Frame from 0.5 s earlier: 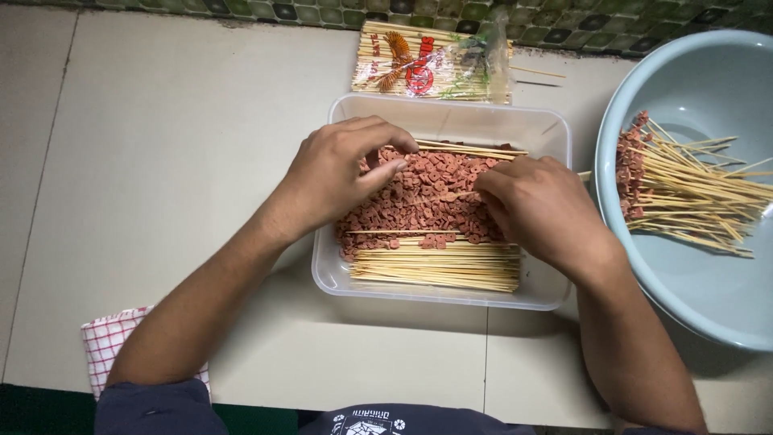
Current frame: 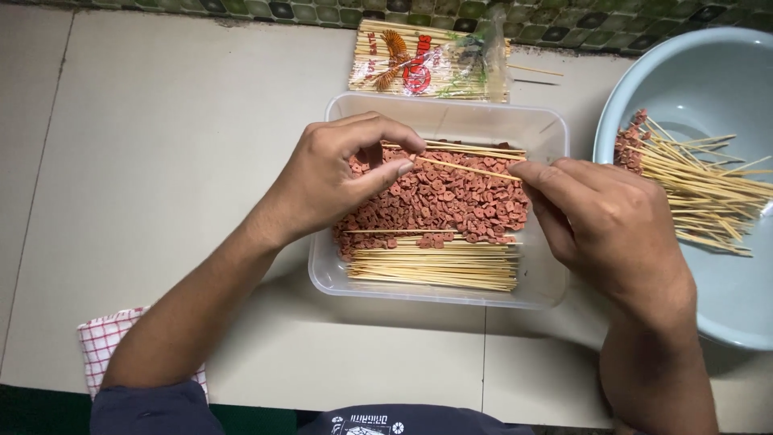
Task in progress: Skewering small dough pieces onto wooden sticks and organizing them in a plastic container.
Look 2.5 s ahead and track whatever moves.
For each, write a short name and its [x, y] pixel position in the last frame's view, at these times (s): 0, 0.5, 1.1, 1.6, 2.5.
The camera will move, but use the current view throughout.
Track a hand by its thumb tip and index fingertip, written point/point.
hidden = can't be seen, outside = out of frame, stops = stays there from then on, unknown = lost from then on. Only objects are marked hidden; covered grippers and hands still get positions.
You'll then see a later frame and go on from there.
thin wooden skewer: [477, 170] [482, 177] [450, 174] [432, 154] hidden
left hand: [402, 164]/[415, 148] [411, 175]/[423, 159] [388, 172]/[392, 163] [379, 148]/[385, 134] [380, 150]/[388, 148]
right hand: [533, 180]/[525, 166] [529, 184]/[518, 171] [503, 188]/[496, 185] [483, 178]/[464, 163] [481, 193]/[465, 171]

